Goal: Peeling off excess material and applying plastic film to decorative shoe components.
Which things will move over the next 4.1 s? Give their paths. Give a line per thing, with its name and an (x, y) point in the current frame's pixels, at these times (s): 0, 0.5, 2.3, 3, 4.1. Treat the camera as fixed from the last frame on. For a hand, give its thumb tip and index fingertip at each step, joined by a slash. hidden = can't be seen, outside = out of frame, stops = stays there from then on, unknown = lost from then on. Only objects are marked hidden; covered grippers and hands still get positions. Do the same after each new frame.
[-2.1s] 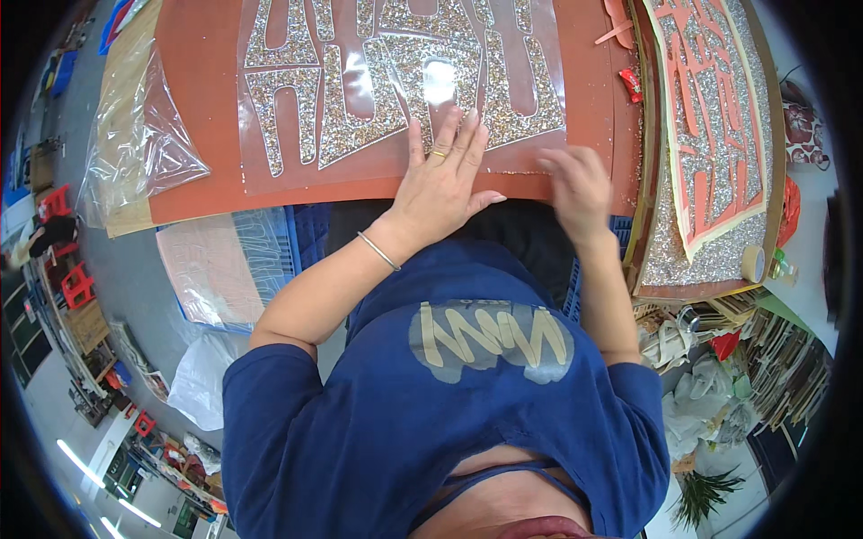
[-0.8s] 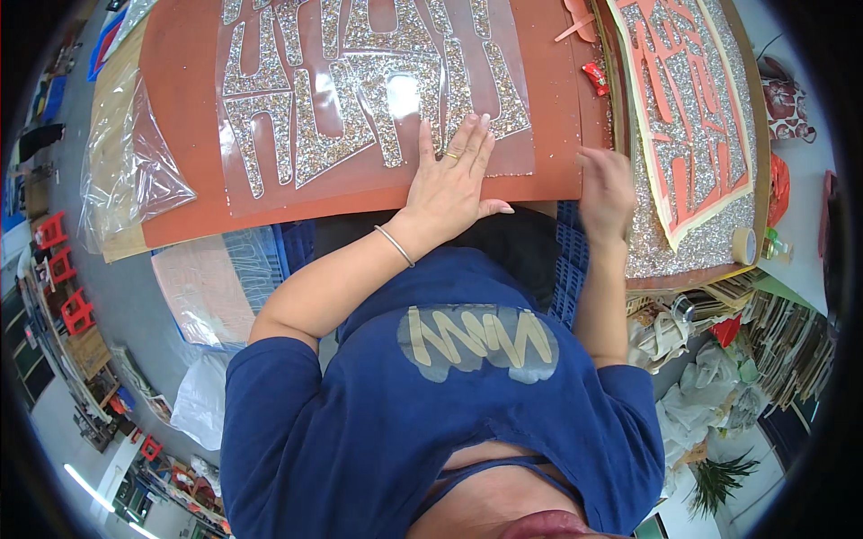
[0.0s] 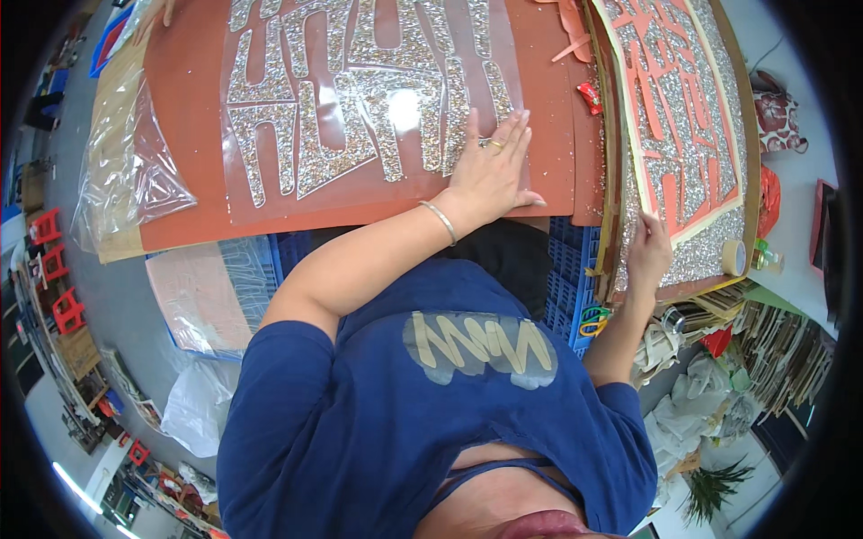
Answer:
left hand: (540, 200)/(529, 128) (492, 230)/(474, 167) (354, 232)/(318, 179) (385, 229)/(352, 162) (388, 223)/(351, 159)
right hand: (640, 219)/(643, 214) (639, 214)/(640, 210) (466, 169)/(452, 162) (551, 160)/(547, 139) (381, 171)/(367, 155)

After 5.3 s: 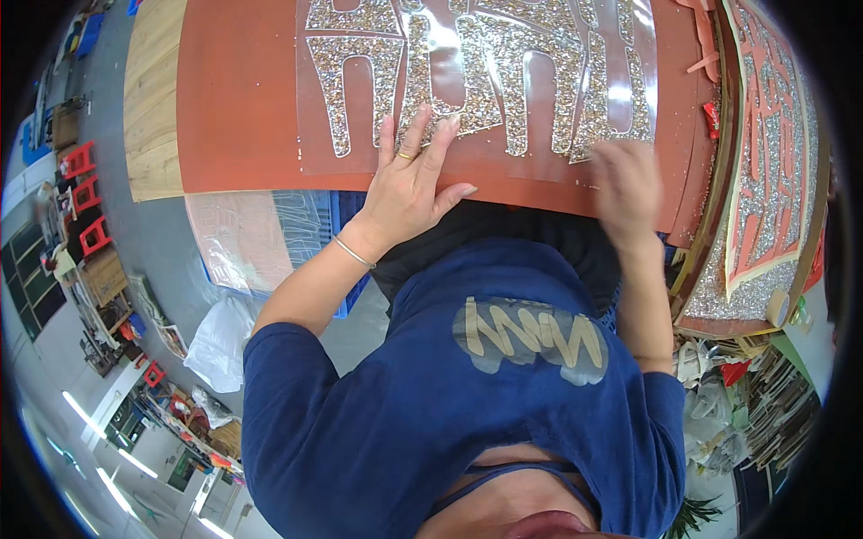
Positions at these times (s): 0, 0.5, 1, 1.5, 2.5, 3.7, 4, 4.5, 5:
left hand: (468, 188)/(449, 119) (504, 195)/(498, 119) (499, 201)/(487, 123) (378, 180)/(308, 153) (390, 184)/(342, 142) (408, 176)/(361, 138) (410, 179)/(363, 138) (420, 188)/(375, 133) (420, 174)/(381, 122)
right hand: (598, 156)/(597, 147) (558, 130)/(549, 111) (712, 271)/(713, 264) (407, 165)/(392, 155) (722, 254)/(726, 247) (411, 137)/(392, 124) (445, 134)/(423, 118) (721, 227)/(727, 213) (709, 250)/(710, 243)

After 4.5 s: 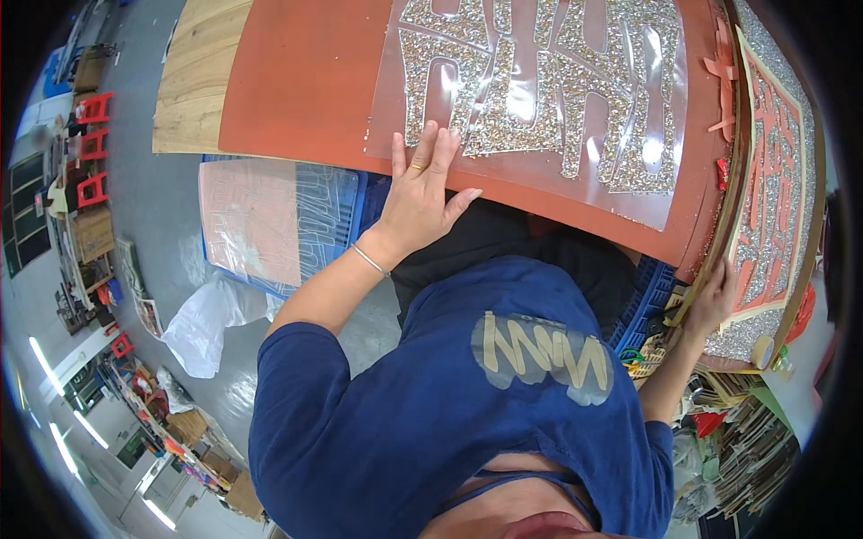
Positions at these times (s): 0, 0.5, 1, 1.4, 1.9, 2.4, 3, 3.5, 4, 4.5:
left hand: (473, 193)/(448, 132) (475, 180)/(454, 124) (474, 95)/(438, 39) (473, 100)/(436, 43) (427, 86)/(397, 46) (415, 88)/(388, 49) (299, 87)/(316, 71) (277, 91)/(288, 86) (266, 101)/(279, 92) (284, 88)/(303, 78)
right hand: (720, 267)/(726, 255) (705, 292)/(706, 286) (704, 288)/(705, 285) (705, 288)/(706, 286) (505, 74)/(509, 69) (465, 74)/(456, 61) (588, 100)/(586, 93) (705, 285)/(707, 283) (709, 279)/(710, 280) (667, 233)/(674, 232)

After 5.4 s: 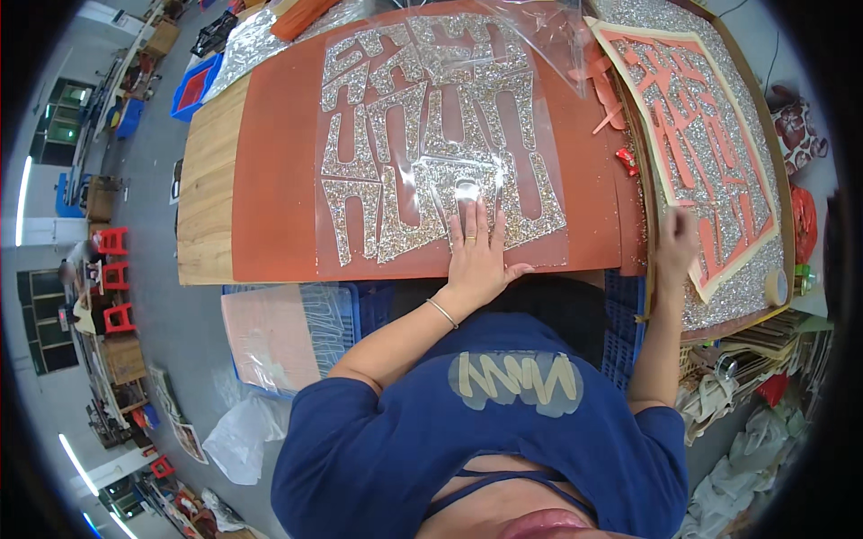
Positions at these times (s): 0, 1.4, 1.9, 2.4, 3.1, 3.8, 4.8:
left hand: (528, 268)/(497, 211) (535, 241)/(495, 194) (445, 211)/(458, 197) (470, 186)/(481, 177) (328, 225)/(319, 216) (338, 228)/(326, 222) (282, 241)/(292, 229)
right hand: (653, 206)/(654, 207) (661, 199)/(664, 199) (679, 190)/(672, 196) (672, 262)/(673, 266) (541, 142)/(536, 134) (680, 255)/(683, 260) (507, 157)/(506, 151)

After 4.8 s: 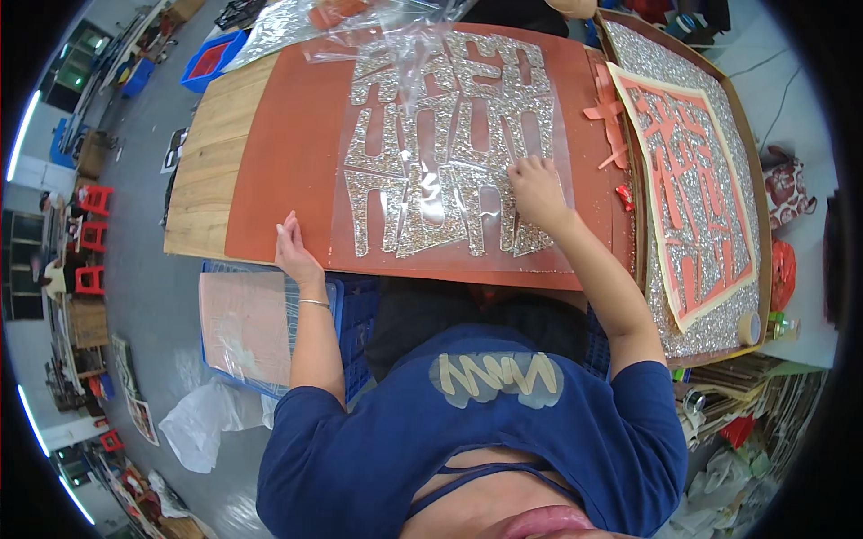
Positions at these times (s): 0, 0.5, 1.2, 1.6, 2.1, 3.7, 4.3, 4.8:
clear plastic film sheet: (384, 34) (384, 34) (469, 37) (467, 108) (466, 135) (467, 102) (467, 121) (470, 134)
left hand: (285, 224)/(296, 214) (359, 63)/(322, 65) (374, 95)/(377, 94) (391, 174)/(395, 173) (356, 231)/(360, 214) (313, 186)/(323, 180) (324, 207)/(329, 199) (325, 234)/(332, 225)
right hand: (518, 180)/(517, 175) (488, 75)/(519, 59) (506, 138)/(503, 149) (530, 201)/(529, 207) (552, 226)/(555, 235) (578, 161)/(575, 171) (557, 231)/(552, 244) (578, 265)/(571, 264)

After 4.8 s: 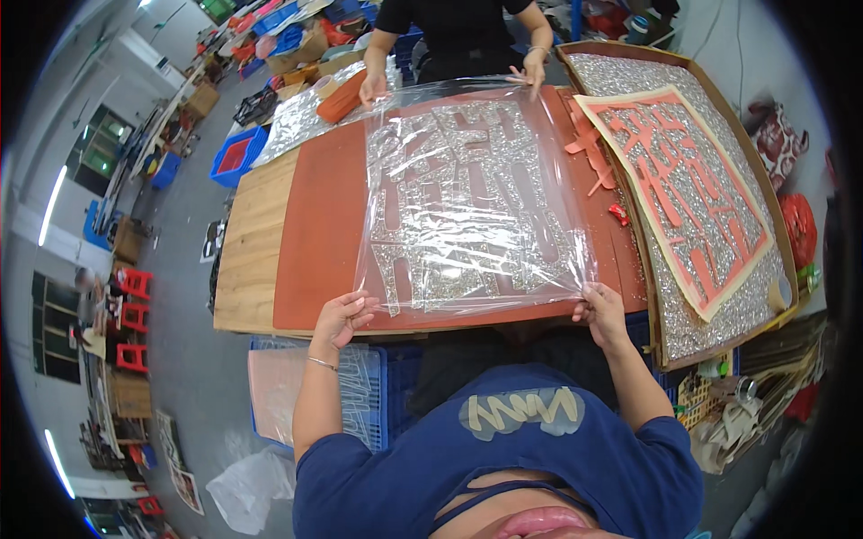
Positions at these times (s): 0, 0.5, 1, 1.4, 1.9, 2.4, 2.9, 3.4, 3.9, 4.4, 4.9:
clear plastic film sheet: (467, 195) (473, 205) (469, 212) (462, 217) (459, 216) (461, 207) (446, 206) (463, 204) (452, 217) stops
left hand: (360, 301)/(365, 294) (371, 307)/(379, 301) (369, 312)/(367, 312) (371, 319)/(373, 318) (372, 324)/(362, 325) (417, 305)/(381, 292) (391, 240)/(372, 225) (409, 248)/(382, 233) (391, 385)/(374, 374) (372, 379)/(343, 380) (383, 371)/(354, 368)
right hand: (587, 287)/(581, 289) (610, 295)/(599, 293) (594, 292)/(585, 278) (590, 290)/(584, 278) (585, 295)/(576, 280) (518, 266)/(518, 237) (489, 231)/(501, 195) (513, 193)/(530, 166) (644, 286)/(652, 263) (646, 291)/(662, 263) (658, 292)/(675, 271)

